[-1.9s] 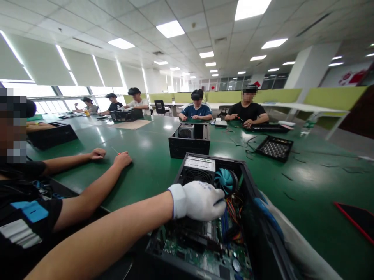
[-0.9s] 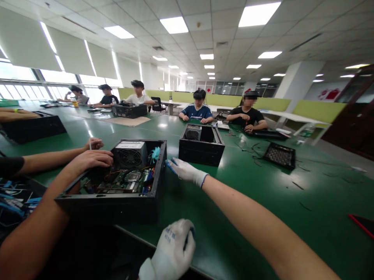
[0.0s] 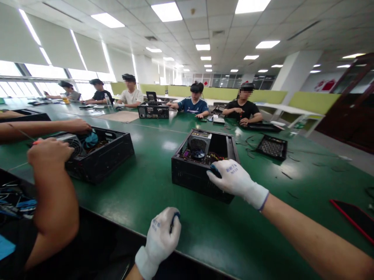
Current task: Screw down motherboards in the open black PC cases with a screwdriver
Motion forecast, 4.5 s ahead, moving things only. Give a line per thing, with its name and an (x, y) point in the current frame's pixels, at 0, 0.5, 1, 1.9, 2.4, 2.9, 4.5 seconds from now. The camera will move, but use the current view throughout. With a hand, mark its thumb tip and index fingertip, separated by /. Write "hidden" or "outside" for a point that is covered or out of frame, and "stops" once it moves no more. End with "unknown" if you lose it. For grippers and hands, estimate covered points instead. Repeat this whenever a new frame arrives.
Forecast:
black PC case with dark motherboard: (205, 163) (231, 201) (236, 218) (240, 228) (242, 228) (246, 233) (246, 233)
dark blue CPU cooler fan: (198, 154) (198, 154) (198, 154) (222, 193) (232, 188) (237, 184) (234, 185)
left hand: (176, 217)/(179, 215) (215, 225)/(216, 225) (228, 267)/(226, 274) (227, 265)/(225, 271) (227, 264)/(226, 271) (234, 248)/(235, 228) (207, 204)/(213, 195)
right hand: (208, 172)/(214, 171) (260, 265)/(258, 253) unknown

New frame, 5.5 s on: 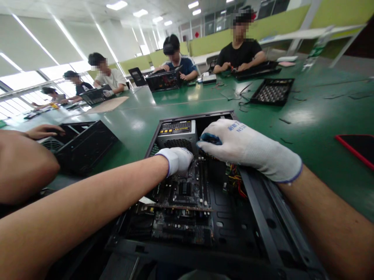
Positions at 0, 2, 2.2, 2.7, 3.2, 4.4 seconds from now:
black PC case with dark motherboard: (199, 194) (110, 166) (107, 165) (106, 153) (73, 147) (73, 147)
black PC case with red graphics card: (164, 80) (164, 80) (164, 80) (164, 80) (164, 80) (161, 111)
left hand: (186, 174)/(192, 162) (141, 178)/(139, 170) (120, 166)/(126, 161) (104, 156)/(108, 151) (155, 184)/(157, 180) (153, 181)/(154, 181)
right hand: (199, 144)/(204, 143) (134, 141)/(136, 134) (124, 148)/(130, 138) (152, 139)/(164, 131) (157, 118)/(164, 106) (161, 111)/(163, 108)

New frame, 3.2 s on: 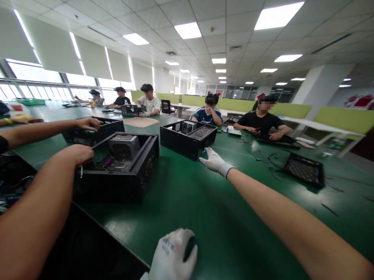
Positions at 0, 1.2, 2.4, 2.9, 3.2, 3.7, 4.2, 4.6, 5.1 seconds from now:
black PC case with red graphics card: (188, 138) (192, 145) (266, 239) outside outside outside outside outside outside
black CPU cooler with heatsink: hidden hidden (270, 247) (270, 247) (270, 247) (253, 237) (257, 224) (271, 219) (269, 218)
left hand: (194, 241)/(195, 235) (189, 235)/(189, 235) outside/(214, 246) outside unknown
right hand: (200, 158)/(207, 148) (208, 153)/(208, 151) outside unknown

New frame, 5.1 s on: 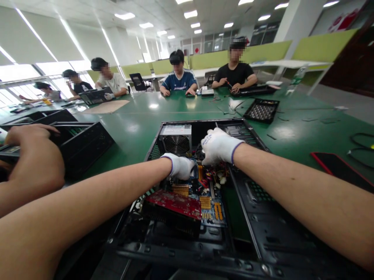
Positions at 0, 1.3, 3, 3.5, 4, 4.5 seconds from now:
black CPU cooler with heatsink: (203, 154) (201, 156) (201, 155) (196, 161) (194, 164) (192, 164)
right hand: (203, 163)/(207, 152) (202, 163)/(207, 152) (201, 164)/(205, 152) (198, 174)/(197, 156) (198, 174)/(193, 158) (195, 176)/(192, 156)

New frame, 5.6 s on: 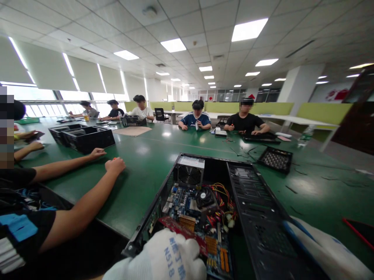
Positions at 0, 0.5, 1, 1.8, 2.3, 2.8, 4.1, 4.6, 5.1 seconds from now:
black PC case with red graphics card: (213, 218) (152, 181) (122, 166) stops
left hand: outside (140, 212)/(139, 192) (166, 224)/(166, 211) (229, 203)/(223, 201) (228, 209)/(224, 206) stops

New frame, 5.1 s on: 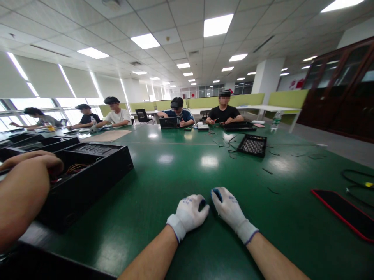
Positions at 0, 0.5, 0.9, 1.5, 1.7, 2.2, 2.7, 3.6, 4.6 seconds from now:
black PC case with dark motherboard: (169, 123) (169, 123) (169, 123) (169, 123) (169, 123) (169, 123) (178, 140) (185, 147) (177, 236)
left hand: (209, 205)/(205, 203) (209, 206)/(205, 203) (209, 206)/(205, 203) (210, 206)/(205, 203) (209, 206)/(205, 204) (208, 204)/(205, 200) (182, 153)/(177, 144) (178, 152)/(173, 148) outside
right hand: (213, 193)/(212, 192) (213, 194)/(211, 192) (213, 193)/(212, 192) (214, 192)/(212, 192) (213, 192)/(213, 192) (213, 194)/(211, 192) (212, 191)/(212, 191) (214, 190)/(212, 190) (185, 223)/(190, 210)

